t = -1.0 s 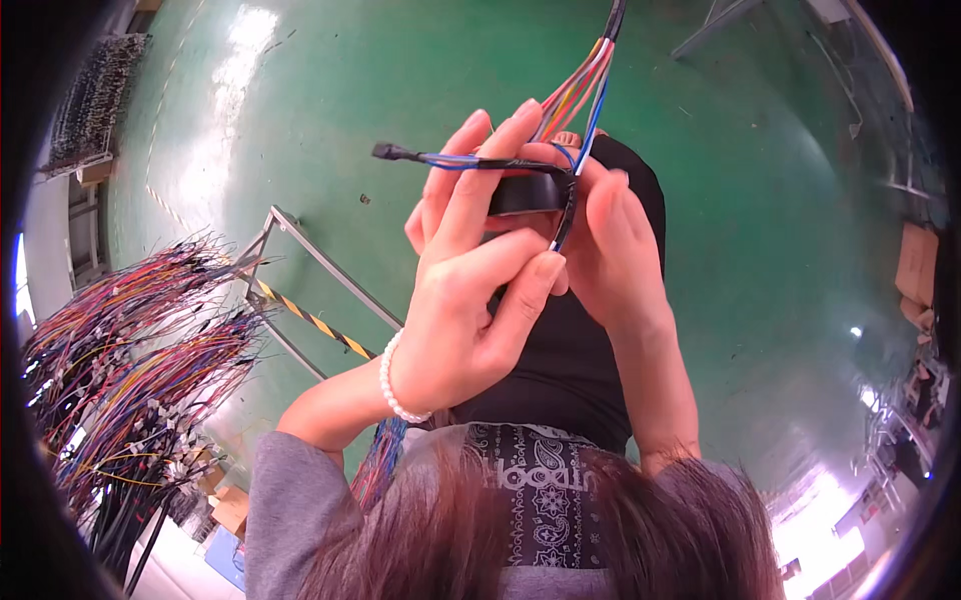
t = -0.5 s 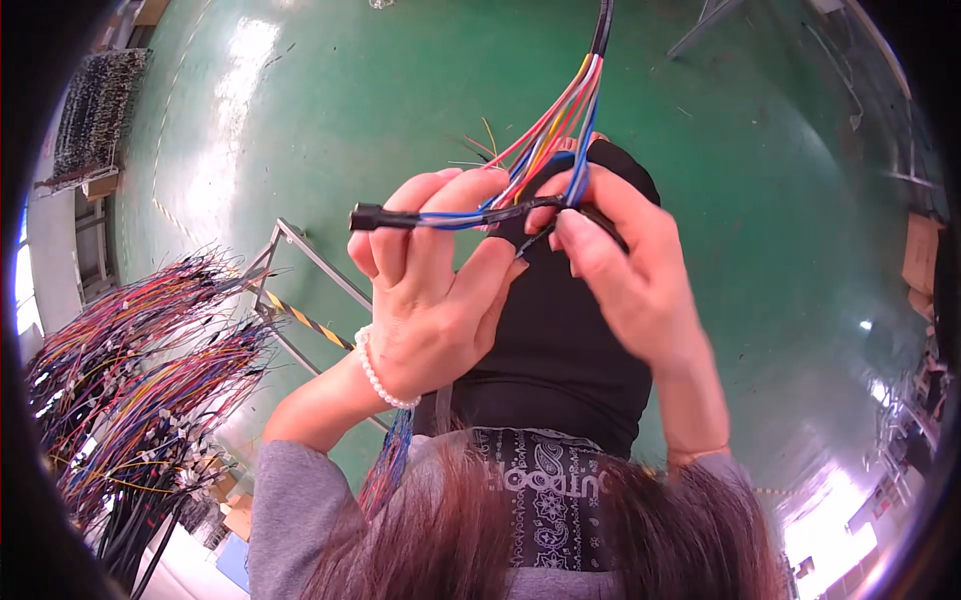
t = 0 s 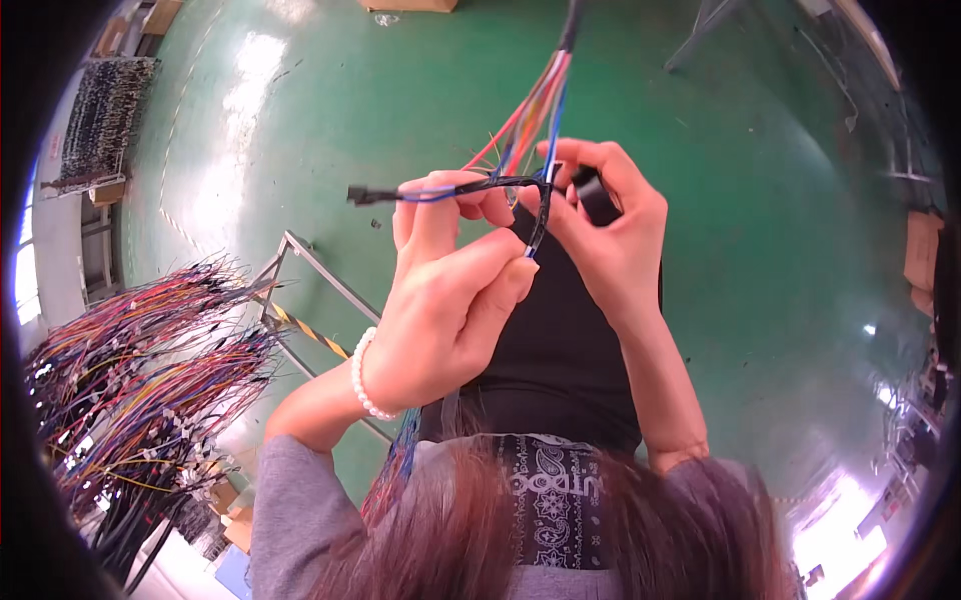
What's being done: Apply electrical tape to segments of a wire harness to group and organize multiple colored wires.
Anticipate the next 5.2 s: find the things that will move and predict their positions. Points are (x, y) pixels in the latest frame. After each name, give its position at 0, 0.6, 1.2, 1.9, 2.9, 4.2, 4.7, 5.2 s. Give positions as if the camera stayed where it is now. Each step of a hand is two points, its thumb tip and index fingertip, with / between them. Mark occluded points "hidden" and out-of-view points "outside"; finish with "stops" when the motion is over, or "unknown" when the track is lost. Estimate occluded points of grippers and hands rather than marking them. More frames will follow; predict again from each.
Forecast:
multicolored wire harness: (533, 142) (508, 116) (413, 47) outside hidden hidden hidden hidden
black electrical tape roll: (595, 196) (580, 184) outside hidden hidden hidden hidden hidden
left hand: (518, 275)/(500, 279) (483, 249)/(466, 280) (312, 42)/(317, 32) (287, 110)/(284, 61) unknown
right hand: (547, 192)/(555, 152) (529, 166)/(529, 154) (425, 108)/(419, 134) unknown

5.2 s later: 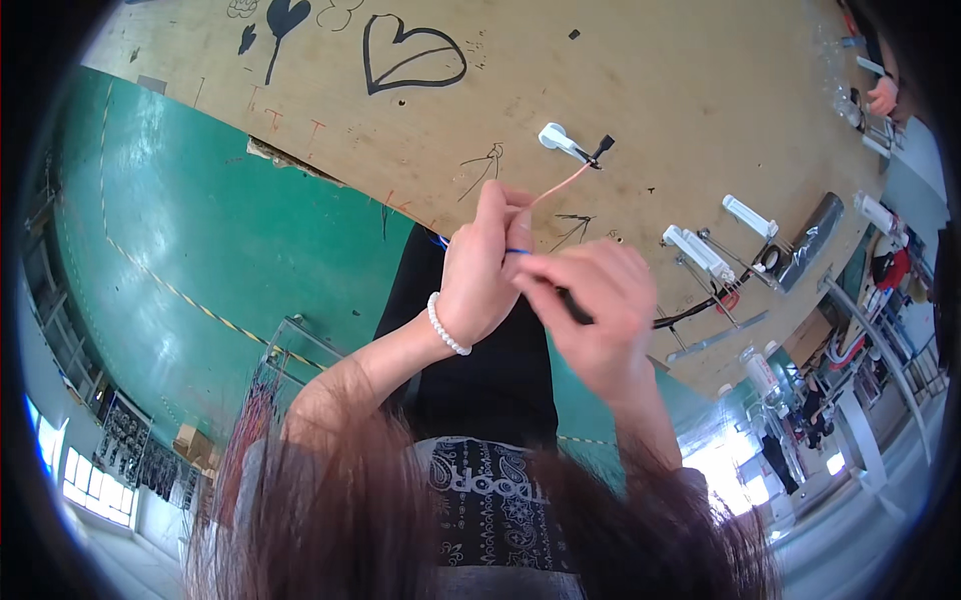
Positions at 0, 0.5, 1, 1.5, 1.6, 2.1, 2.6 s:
multicolored wire harness: (508, 255) (565, 206) (588, 189) (577, 187) (577, 187) (566, 188) (564, 193)
black electrical tape roll: (572, 304) (669, 180) (661, 172) (666, 205) (649, 230) (585, 213) (580, 199)
left hand: (530, 230)/(521, 210) (576, 221)/(562, 180) (588, 197)/(569, 207) (565, 179)/(550, 180) (564, 184)/(553, 181) (548, 199)/(537, 203) (552, 203)/(539, 194)
right hand: (545, 284)/(544, 265) (623, 148)/(608, 146) (612, 143)/(609, 137) (640, 158)/(630, 145) (649, 186)/(636, 167) (582, 232)/(603, 182) (590, 222)/(582, 191)

